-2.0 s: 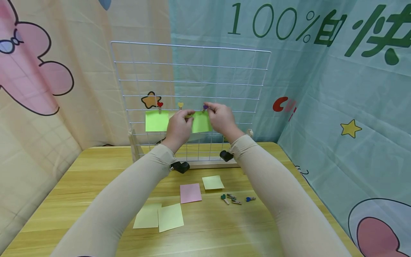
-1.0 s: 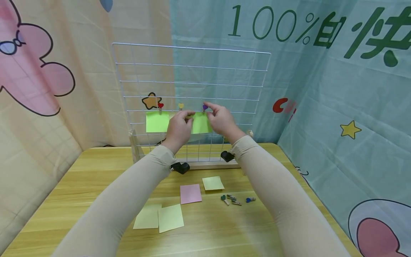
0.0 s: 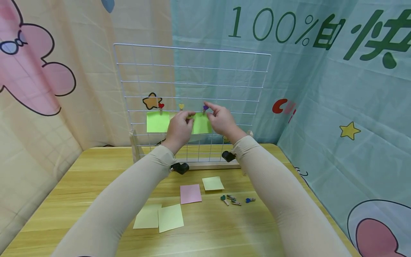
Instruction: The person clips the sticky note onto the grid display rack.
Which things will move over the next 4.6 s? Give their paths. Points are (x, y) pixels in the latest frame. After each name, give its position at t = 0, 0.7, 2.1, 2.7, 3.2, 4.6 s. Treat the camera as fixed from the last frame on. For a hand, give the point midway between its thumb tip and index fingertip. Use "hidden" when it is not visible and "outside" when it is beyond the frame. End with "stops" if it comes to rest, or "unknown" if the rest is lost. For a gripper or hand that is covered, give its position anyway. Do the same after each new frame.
left hand: (193, 116) (195, 117) (183, 128) (173, 143) (169, 154) unknown
right hand: (203, 106) (209, 109) (220, 131) (224, 140) (228, 149) (239, 175)

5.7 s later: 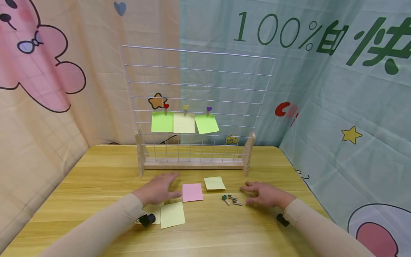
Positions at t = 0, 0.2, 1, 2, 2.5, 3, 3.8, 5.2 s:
left hand: (179, 185) (182, 189) (183, 191) (187, 186) (188, 191) (188, 193) (189, 193) (189, 184)

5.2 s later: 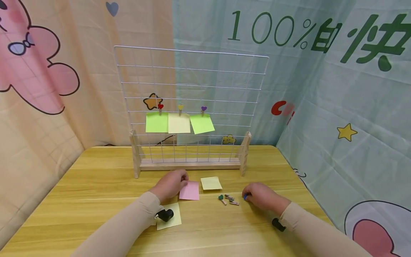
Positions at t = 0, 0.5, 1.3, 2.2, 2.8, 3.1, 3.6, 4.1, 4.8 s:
pink sticky note: (189, 191) (190, 188) (195, 180) (212, 166) (220, 154) (223, 145) (224, 135) (222, 128) (219, 126)
left hand: (185, 184) (186, 180) (191, 172) (207, 159) (214, 146) (217, 137) (217, 126) (215, 120) (214, 117)

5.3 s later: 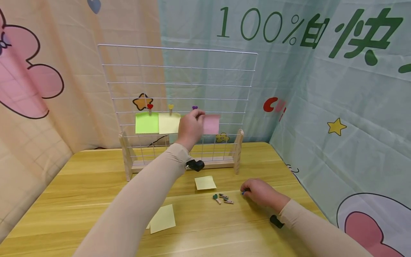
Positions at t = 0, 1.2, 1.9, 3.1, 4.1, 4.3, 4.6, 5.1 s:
blue heart clothespin: (244, 192) (242, 169) (236, 147) (221, 118) (215, 111) stops
right hand: (242, 196) (239, 173) (234, 148) (220, 118) (215, 110) stops

